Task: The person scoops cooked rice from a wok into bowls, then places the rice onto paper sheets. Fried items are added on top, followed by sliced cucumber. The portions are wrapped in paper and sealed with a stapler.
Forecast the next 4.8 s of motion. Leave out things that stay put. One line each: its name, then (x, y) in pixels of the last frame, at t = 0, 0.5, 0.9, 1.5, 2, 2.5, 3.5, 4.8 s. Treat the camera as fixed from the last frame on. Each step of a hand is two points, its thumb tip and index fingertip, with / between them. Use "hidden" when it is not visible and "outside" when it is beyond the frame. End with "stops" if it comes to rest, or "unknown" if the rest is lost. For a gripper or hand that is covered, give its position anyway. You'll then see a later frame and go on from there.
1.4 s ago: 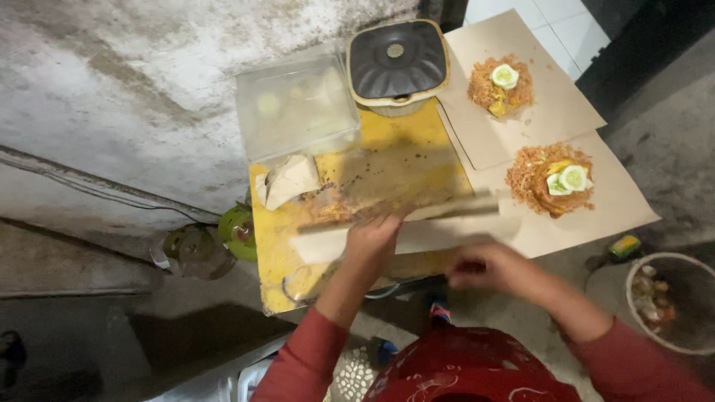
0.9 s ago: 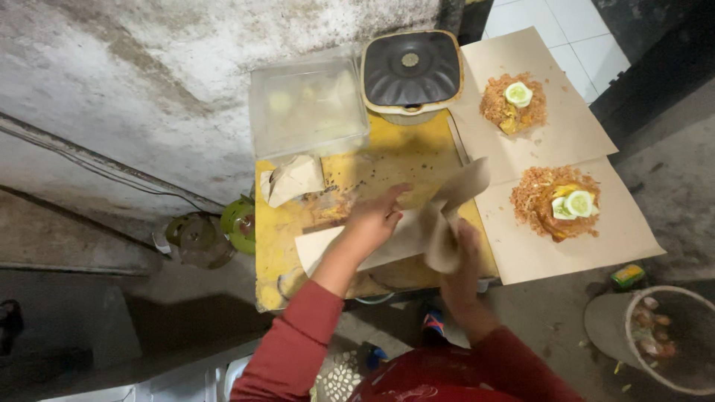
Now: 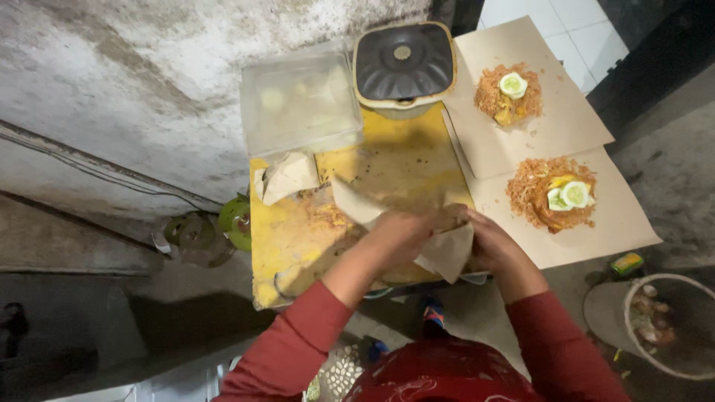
brown paper rice packet: (416, 232) (405, 230) (399, 237) (407, 223) (404, 229) (379, 251) outside (350, 161)
blue stapler: hidden hidden hidden hidden hidden outside outside (419, 210)
left hand: (420, 235)/(447, 211) (417, 244)/(419, 220) (377, 279)/(371, 252) (371, 246)/(376, 251) (371, 246)/(389, 231) (351, 274)/(357, 265) outside (345, 172)/(350, 148)
right hand: (465, 208)/(449, 211) (438, 247)/(438, 236) (380, 271)/(381, 267) (450, 232)/(466, 208) (417, 269)/(393, 226) (398, 178)/(383, 183) outside (423, 223)/(444, 217)

